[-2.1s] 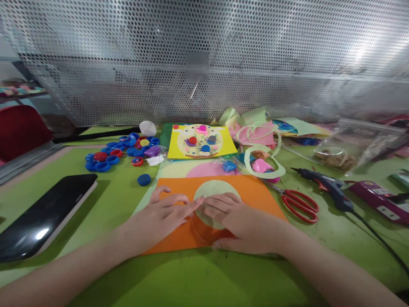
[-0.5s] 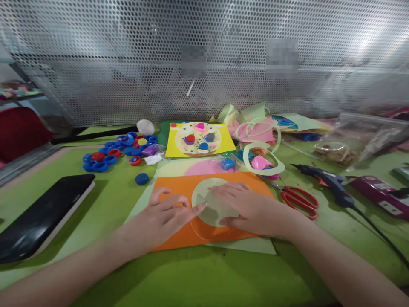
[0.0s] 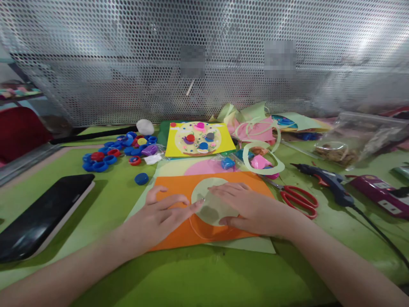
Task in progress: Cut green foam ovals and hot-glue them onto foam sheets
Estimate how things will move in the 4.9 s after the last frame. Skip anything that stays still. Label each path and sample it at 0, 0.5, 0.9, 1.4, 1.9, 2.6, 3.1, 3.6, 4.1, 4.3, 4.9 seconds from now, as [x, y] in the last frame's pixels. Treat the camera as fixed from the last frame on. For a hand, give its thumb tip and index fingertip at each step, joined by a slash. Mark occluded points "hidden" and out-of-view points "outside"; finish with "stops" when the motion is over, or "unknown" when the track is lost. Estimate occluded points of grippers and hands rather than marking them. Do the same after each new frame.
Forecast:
left hand: [175, 209]/[200, 202] [185, 215]/[192, 189] [184, 216]/[199, 199] [188, 219]/[202, 200] [189, 220]/[202, 200] [186, 219]/[202, 201] [187, 220]/[199, 195] [181, 204]/[178, 170] [183, 220]/[202, 204] [171, 215]/[182, 186] [174, 210]/[178, 172]
right hand: [220, 223]/[209, 195] [219, 224]/[210, 194] [220, 223]/[210, 193] [219, 225]/[210, 194] [219, 227]/[211, 195] [218, 227]/[210, 196] [218, 226]/[211, 194] [217, 228]/[211, 195] [218, 228]/[210, 196] [219, 227]/[210, 196] [201, 229]/[179, 222]

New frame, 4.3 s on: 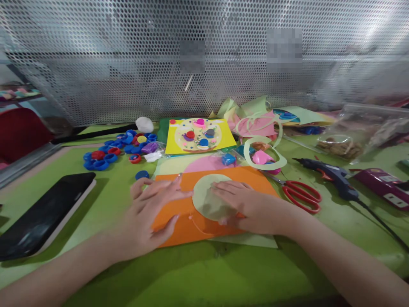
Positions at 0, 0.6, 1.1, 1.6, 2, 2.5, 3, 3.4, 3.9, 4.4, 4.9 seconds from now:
left hand: [172, 211]/[182, 182] [175, 206]/[178, 169] [173, 213]/[183, 176] [173, 213]/[184, 178] [175, 213]/[185, 177] [174, 214]/[185, 178] stops
right hand: [220, 223]/[211, 192] [202, 225]/[180, 218] [202, 220]/[179, 212] [197, 214]/[179, 209] [193, 217]/[174, 207] [196, 213]/[173, 194] [196, 215]/[181, 205] [198, 209]/[182, 195] [196, 212]/[184, 210] [200, 209]/[185, 199] [202, 212]/[187, 202]

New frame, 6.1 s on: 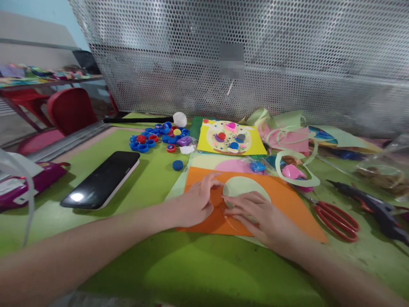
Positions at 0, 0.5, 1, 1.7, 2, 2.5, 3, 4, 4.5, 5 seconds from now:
right hand: [237, 214]/[222, 199] [237, 219]/[222, 203] [237, 220]/[222, 203] [245, 223]/[228, 208] [242, 225]/[226, 211] [243, 229]/[229, 217] [244, 225]/[230, 206] [247, 215]/[237, 194] [241, 224]/[231, 205] [243, 223]/[230, 210]

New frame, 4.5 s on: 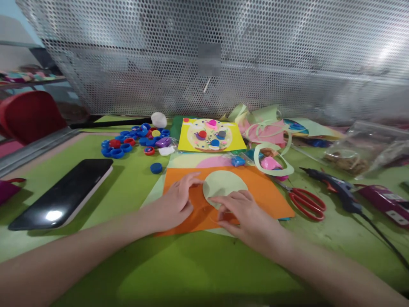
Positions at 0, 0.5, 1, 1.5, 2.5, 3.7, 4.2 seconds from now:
right hand: [221, 220]/[210, 204] [223, 219]/[211, 208] [225, 216]/[210, 199] [220, 220]/[209, 212] [230, 218]/[216, 205] [224, 225]/[211, 209] [221, 220]/[210, 216]

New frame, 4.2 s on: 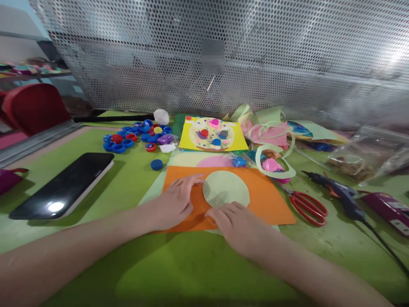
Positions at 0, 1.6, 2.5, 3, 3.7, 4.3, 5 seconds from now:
left hand: [187, 201]/[204, 179] [197, 215]/[214, 195] [217, 220]/[229, 188] [206, 220]/[230, 196] [207, 218]/[218, 184] [202, 205]/[215, 177] [210, 217]/[234, 202]
right hand: [219, 220]/[208, 216] [223, 219]/[216, 222] [232, 226]/[214, 211] [233, 223]/[218, 210] [232, 225]/[211, 203] [230, 222]/[212, 203] [232, 223]/[213, 210]

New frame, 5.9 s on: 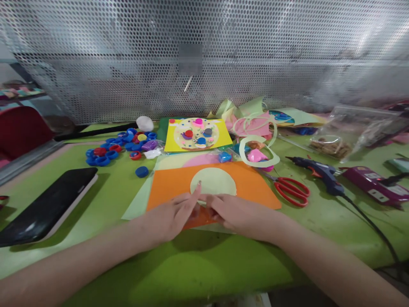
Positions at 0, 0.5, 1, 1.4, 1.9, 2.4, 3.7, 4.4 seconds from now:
orange foam sheet: [210, 194] [210, 194] [210, 194] [210, 194] [210, 194] [209, 194] [201, 200] [201, 201]
pale green foam oval: [213, 188] [213, 188] [213, 188] [213, 188] [213, 188] [212, 188] [206, 191] [206, 192]
left hand: [189, 210]/[205, 187] [187, 206]/[199, 182] [190, 210]/[198, 183] [186, 205]/[190, 171] [183, 203]/[203, 185] [184, 202]/[192, 174] [179, 203]/[189, 174] [181, 204]/[193, 188]

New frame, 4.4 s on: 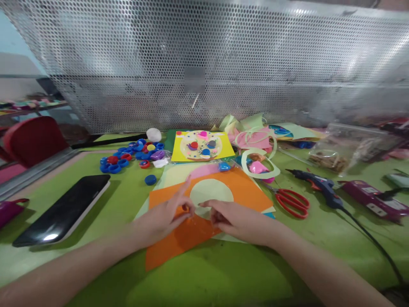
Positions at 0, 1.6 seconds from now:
left hand: [188, 211]/[200, 195] [203, 207]/[212, 193]
right hand: [217, 224]/[199, 207] [224, 187]/[224, 178]

